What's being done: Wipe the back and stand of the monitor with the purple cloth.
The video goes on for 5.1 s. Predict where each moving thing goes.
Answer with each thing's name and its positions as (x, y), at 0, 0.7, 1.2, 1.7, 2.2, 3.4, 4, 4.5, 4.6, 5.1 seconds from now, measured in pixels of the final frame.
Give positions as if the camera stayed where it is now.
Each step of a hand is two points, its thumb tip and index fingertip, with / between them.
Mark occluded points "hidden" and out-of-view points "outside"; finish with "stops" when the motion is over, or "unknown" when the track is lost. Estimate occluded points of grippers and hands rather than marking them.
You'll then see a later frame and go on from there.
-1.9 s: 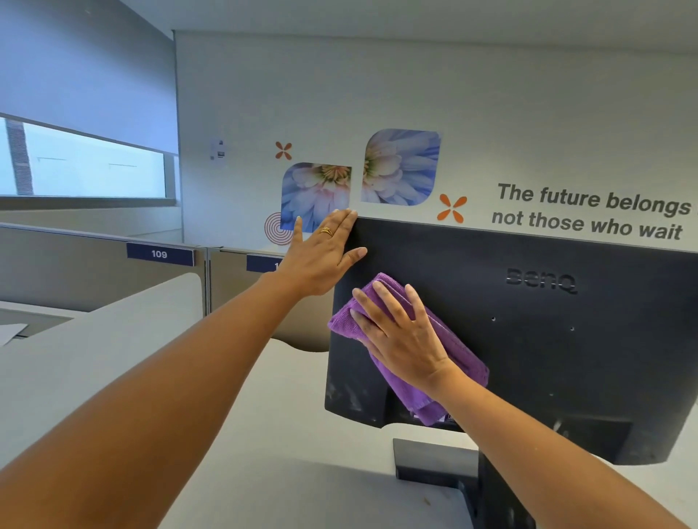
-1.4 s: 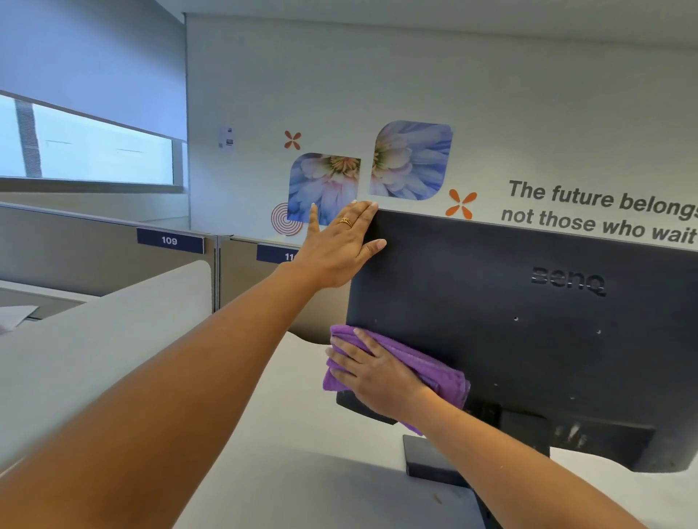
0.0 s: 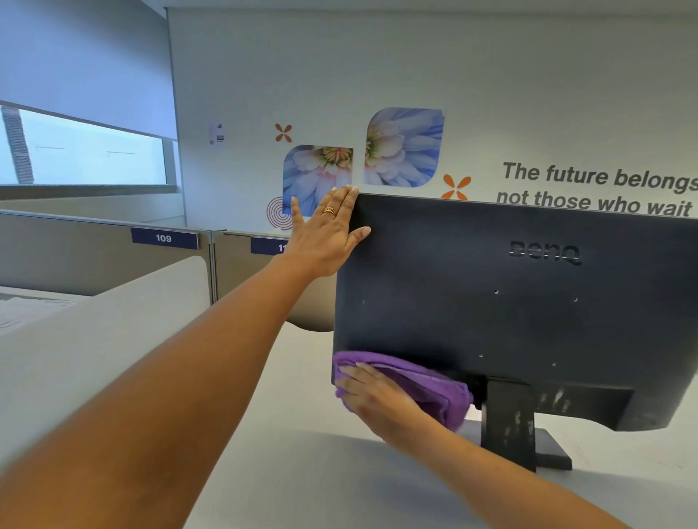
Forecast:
purple cloth: (406, 390) (376, 376) (405, 405) (406, 383) (399, 443) (417, 361) (535, 389) (632, 395) (639, 401) (606, 493)
left hand: (364, 224)/(352, 183) (362, 223)/(351, 184) (364, 223)/(351, 184) (366, 224)/(352, 184) (366, 223)/(352, 184) (365, 223)/(350, 184) (402, 227)/(373, 181) (543, 254)/(521, 197) (551, 257)/(526, 199) (554, 262)/(524, 202)
right hand: (365, 426)/(348, 405) (331, 381)/(324, 358) (359, 422)/(343, 402) (374, 419)/(346, 394) (381, 474)/(353, 441) (387, 373)/(366, 342) (516, 410)/(492, 364) (611, 396)/(637, 349) (616, 400)/(653, 356) (630, 460)/(647, 440)

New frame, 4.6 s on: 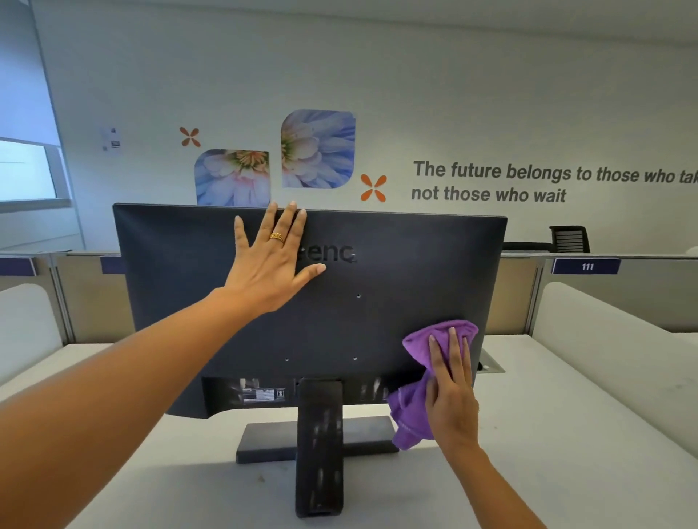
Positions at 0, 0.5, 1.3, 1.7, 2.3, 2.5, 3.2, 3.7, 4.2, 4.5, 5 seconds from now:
purple cloth: (430, 380) (419, 467) (390, 472) (386, 442) (408, 441) (408, 460) (376, 458) (355, 455) (364, 457) (386, 482) (316, 486)
left hand: (322, 258)/(300, 204) (326, 263)/(299, 207) (325, 262)/(298, 207) (326, 262)/(299, 207) (326, 263)/(299, 206) (328, 263)/(300, 206) (327, 262)/(300, 207) (325, 262)/(299, 207) (325, 261)/(299, 207) (323, 258)/(299, 207) (236, 243)/(217, 202)
right hand: (419, 381)/(436, 337) (438, 432)/(455, 411) (404, 432)/(414, 414) (383, 403)/(392, 379) (396, 404)/(407, 385) (401, 407)/(406, 393) (368, 414)/(374, 389) (349, 408)/(352, 383) (352, 410)/(352, 384) (361, 424)/(361, 402) (300, 435)/(305, 412)

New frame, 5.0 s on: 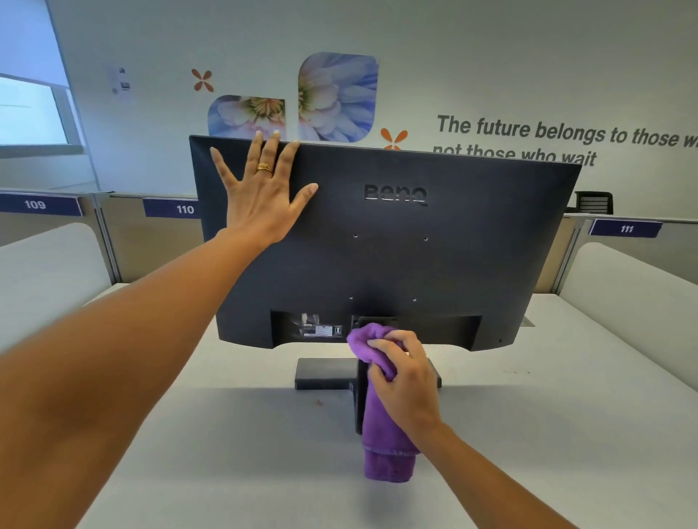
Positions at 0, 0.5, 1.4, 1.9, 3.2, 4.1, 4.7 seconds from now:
purple cloth: (384, 406) (293, 378) (318, 371) (288, 389) (374, 467) (429, 451) (449, 482)
left hand: (313, 181)/(292, 138) (293, 183)/(269, 135) (296, 188)/(268, 134) (297, 189)/(268, 135) (298, 190)/(269, 136) (327, 221)/(294, 173) (350, 287)/(323, 240)
right hand: (367, 364)/(371, 344) (286, 358)/(288, 333) (322, 349)/(328, 312) (281, 363)/(285, 324) (343, 403)/(346, 380) (401, 391)/(393, 376) (388, 430)/(387, 412)

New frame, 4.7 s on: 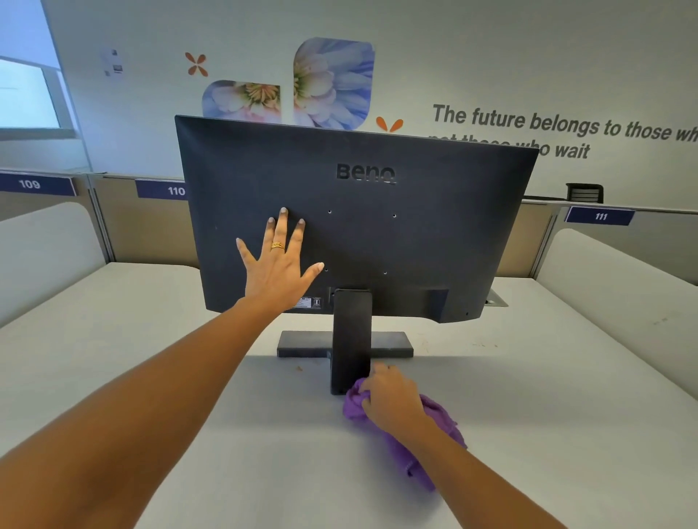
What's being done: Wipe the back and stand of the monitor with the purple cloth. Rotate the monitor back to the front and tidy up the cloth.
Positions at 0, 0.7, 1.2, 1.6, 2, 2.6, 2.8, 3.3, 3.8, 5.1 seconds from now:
purple cloth: (408, 431) (441, 431) (455, 435) stops
black BenQ monitor: (354, 222) (354, 222) (354, 222) (354, 222) (354, 222) (357, 219) (350, 222) (347, 227) (362, 232) (421, 274)
left hand: (323, 259)/(300, 215) (348, 300)/(322, 261) (375, 350)/(337, 324) (319, 325)/(298, 320) (220, 284)/(192, 287) (233, 280)/(207, 269) (240, 292)/(208, 282) (256, 328)/(233, 319) (233, 339)/(243, 334) (433, 396)/(451, 420)
right hand: (357, 388)/(358, 375) (407, 375)/(412, 358) (440, 328)/(437, 324) (339, 357)/(368, 325) (307, 359)/(365, 327) (334, 378)/(370, 330) (358, 357)/(382, 318) (379, 352)/(392, 307) (351, 332)/(352, 304) (452, 381)/(463, 361)

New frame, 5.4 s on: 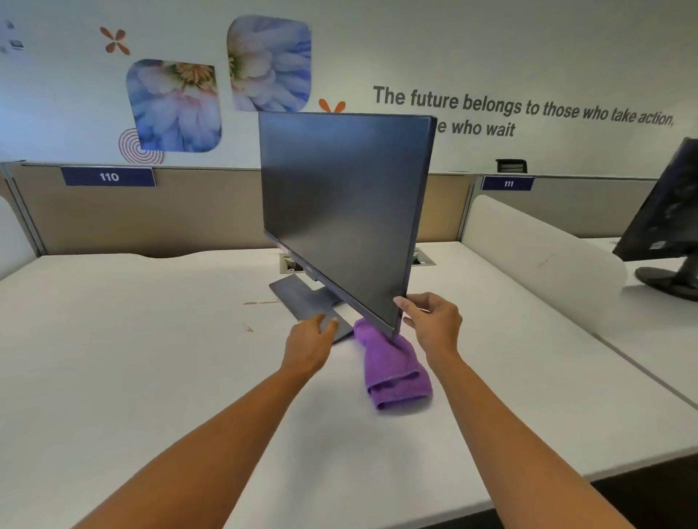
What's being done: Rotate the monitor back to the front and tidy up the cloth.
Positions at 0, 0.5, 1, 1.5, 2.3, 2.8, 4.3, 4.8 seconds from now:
purple cloth: (392, 366) (392, 366) (392, 366) (392, 366) (392, 366) (392, 366) (411, 340) (442, 328)
black BenQ monitor: (344, 216) (353, 203) (337, 195) (318, 192) (303, 191) (297, 188) stops
left hand: (333, 316)/(325, 310) (332, 293)/(317, 284) (313, 261)/(322, 279) (300, 245)/(314, 250) (285, 235)/(299, 244) (362, 297)/(361, 307) (396, 297)/(401, 304) (438, 294)/(416, 296)
right hand: (395, 298)/(402, 300) (449, 271)/(453, 279) (456, 249)/(456, 256) (443, 237)/(443, 242) (425, 235)/(425, 238) (418, 277)/(419, 279) (417, 290)/(412, 287) (457, 298)/(454, 292)

